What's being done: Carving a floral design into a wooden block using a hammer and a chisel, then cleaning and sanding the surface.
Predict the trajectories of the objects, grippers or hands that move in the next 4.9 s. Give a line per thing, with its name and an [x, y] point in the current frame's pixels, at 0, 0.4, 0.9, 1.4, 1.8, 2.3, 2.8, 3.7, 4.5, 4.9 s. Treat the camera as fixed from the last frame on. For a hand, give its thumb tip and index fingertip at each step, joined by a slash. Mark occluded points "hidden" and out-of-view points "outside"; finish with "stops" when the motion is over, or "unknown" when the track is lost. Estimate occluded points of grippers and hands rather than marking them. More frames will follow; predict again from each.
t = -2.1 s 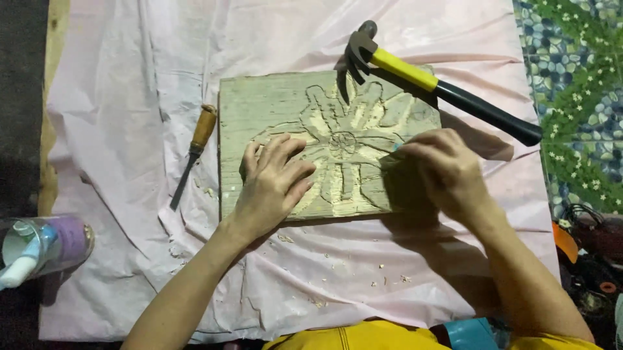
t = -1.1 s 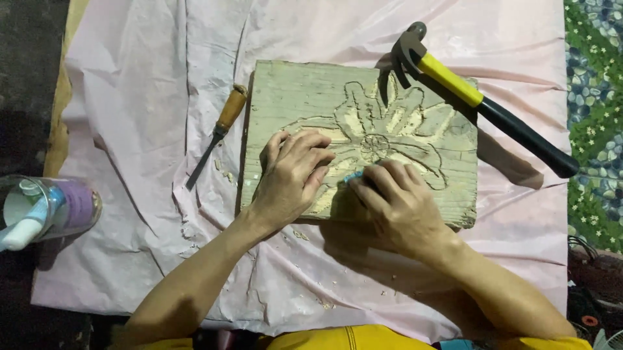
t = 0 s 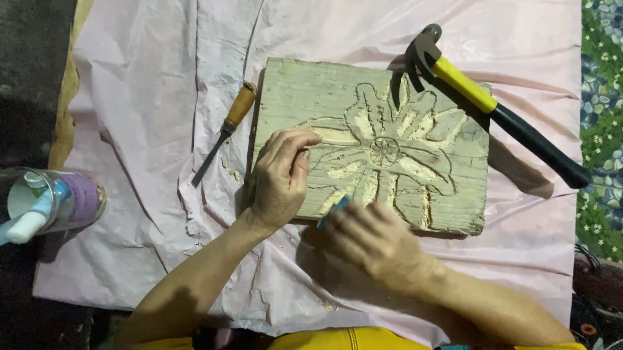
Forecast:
blue sandpaper piece: [335, 210] [339, 192] [339, 206] [383, 167] [342, 215] [334, 230] [357, 191] [325, 233] [356, 190] [307, 262]
left hand: [305, 155]/[317, 139] [328, 157]/[341, 149] [304, 154]/[323, 152] [319, 163]/[313, 188] [303, 165]/[316, 174] [295, 165]/[312, 167] [295, 164]/[311, 168] [296, 162]/[311, 164] [298, 161]/[312, 165] [302, 157]/[318, 154]
right hand: [341, 240]/[328, 225] [342, 208]/[332, 200] [337, 234]/[330, 226] [387, 181]/[376, 172] [344, 258]/[338, 238] [339, 261]/[324, 243] [338, 248]/[345, 199] [321, 276]/[316, 247] [320, 256]/[337, 195] [319, 286]/[310, 266]

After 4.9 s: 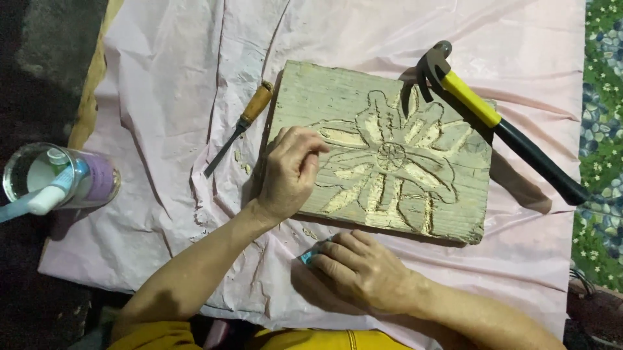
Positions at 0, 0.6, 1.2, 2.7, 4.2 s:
blue sandpaper piece: [311, 255] [356, 183] [337, 206] [376, 261] [383, 251]
left hand: [311, 154]/[327, 151] [322, 153]/[329, 150] [321, 152]/[327, 149] [319, 159]/[331, 144] [314, 138]/[330, 128]
right hand: [321, 279]/[313, 258] [362, 201]/[356, 187] [339, 224]/[343, 202] [355, 263]/[359, 258] [387, 265]/[379, 244]

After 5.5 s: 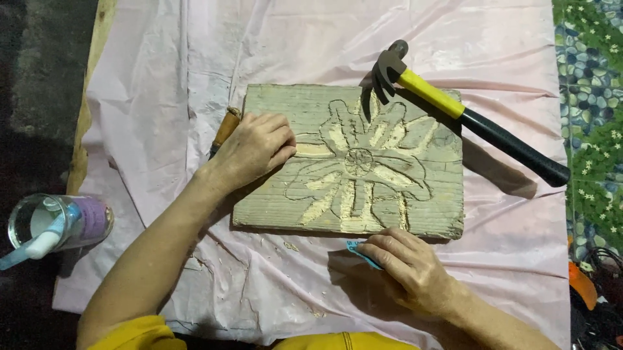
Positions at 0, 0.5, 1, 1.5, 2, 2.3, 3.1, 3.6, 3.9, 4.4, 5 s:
blue sandpaper piece: [361, 253] [365, 253] [364, 251] [368, 248] [421, 207] [415, 196] [365, 217] [350, 188] [422, 175] [454, 171] [459, 183]
left hand: [295, 147]/[289, 145] [254, 128]/[259, 131] [286, 147]/[283, 146] [294, 154]/[286, 150] [316, 219]/[311, 218] [297, 199]/[280, 208] [275, 175]/[273, 186] [280, 176]/[276, 187] [293, 191]/[293, 178] [270, 222]/[264, 224] [248, 175]/[244, 178]
right hand: [376, 261]/[359, 246] [371, 267]/[361, 245] [374, 263]/[361, 242] [377, 264]/[364, 239] [427, 213]/[426, 206] [423, 203]/[410, 189] [373, 228]/[359, 210] [360, 203]/[351, 196] [431, 187]/[418, 173] [459, 177]/[449, 168] [459, 185]/[450, 171]

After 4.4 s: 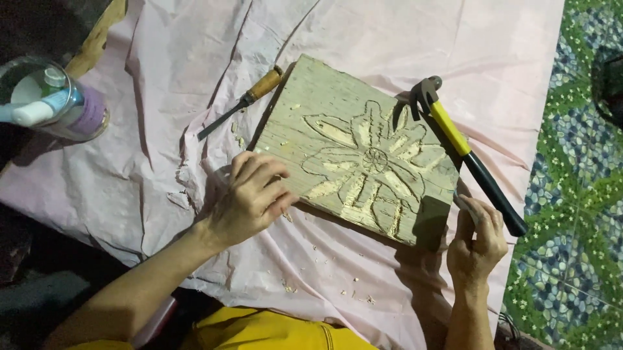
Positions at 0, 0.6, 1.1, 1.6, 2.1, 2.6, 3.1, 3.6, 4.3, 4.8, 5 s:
blue sandpaper piece: [462, 203] [457, 214] [464, 214] [470, 216] [466, 226] [447, 229] [415, 236] [417, 230] [345, 268] [324, 275] [328, 276]
wooden-handled chisel: [244, 101] [244, 101] [244, 101] [244, 101] [244, 101] [244, 111] [245, 114] [247, 114] [262, 116] stops
wooden block with carved flower: [358, 152] [358, 152] [363, 172] [374, 173] stops
left hand: [297, 194]/[289, 194] [290, 143]/[286, 144] [292, 136]/[288, 106] [300, 139]/[300, 108] [296, 136]/[291, 102] [266, 116]/[263, 92] [260, 115]/[261, 92] [261, 112]/[260, 84] [341, 211]/[337, 186] [325, 180]/[340, 172] [280, 117]/[293, 105]
right hand: [463, 209]/[461, 199] [458, 216]/[458, 203] [470, 220]/[467, 206] [479, 226]/[474, 216] [471, 233]/[466, 220] [453, 240]/[457, 223] [424, 248]/[420, 224] [426, 236]/[418, 220] [330, 280]/[343, 257] [336, 316]/[338, 257] [454, 195]/[471, 177]

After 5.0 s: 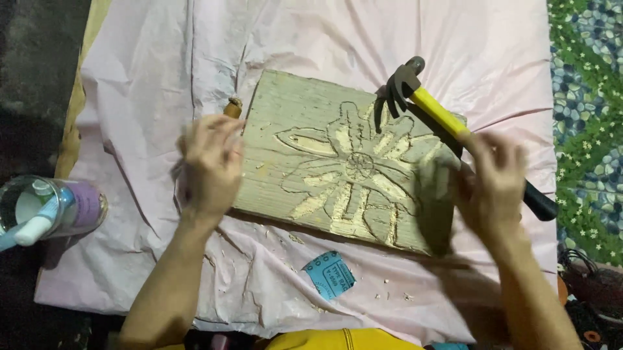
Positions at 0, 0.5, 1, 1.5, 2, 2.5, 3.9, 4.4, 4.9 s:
wooden-handled chisel: [227, 122] [220, 142] [204, 132] [213, 119] [338, 133] [329, 131] [297, 174] [310, 228] [287, 225]
left hand: [239, 137]/[246, 123] [240, 141]/[226, 121] [217, 122]/[204, 106] [232, 120]/[219, 86] [350, 132]/[354, 121] [338, 125]/[349, 121] [325, 187]/[327, 172] [331, 242]/[357, 197] [322, 233]/[340, 206]
right hand: [447, 159]/[460, 135] [434, 132]/[451, 117] [433, 126]/[450, 116] [437, 125]/[450, 117] [437, 122]/[450, 113] [439, 121]/[451, 112] [428, 126]/[444, 115] [428, 126]/[444, 115] [436, 124]/[449, 112]

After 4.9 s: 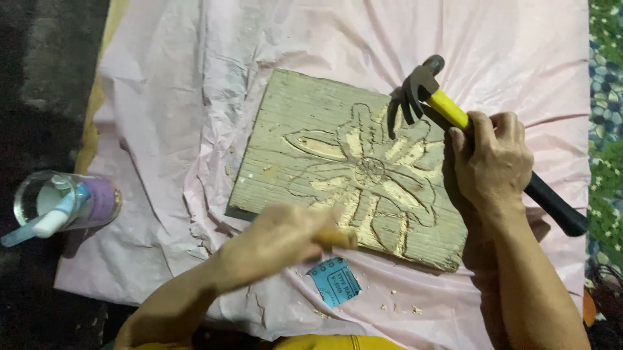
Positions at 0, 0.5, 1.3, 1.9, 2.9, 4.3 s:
wooden-handled chisel: [292, 233] [256, 211] [259, 169] [261, 176] [263, 176] [397, 112]
yellow and black claw hammer: [483, 135] [481, 135] [481, 141] [481, 141] [553, 181] [481, 212]
left hand: [329, 242]/[348, 215] [289, 228]/[300, 172] [297, 180]/[302, 134] [291, 189]/[308, 148] [293, 190]/[304, 147] [420, 87]/[417, 74]
right hand: [456, 127]/[471, 113] [457, 127]/[471, 115] [454, 131]/[469, 117] [449, 134]/[469, 119] [559, 149]/[536, 119] [477, 179]/[467, 180]

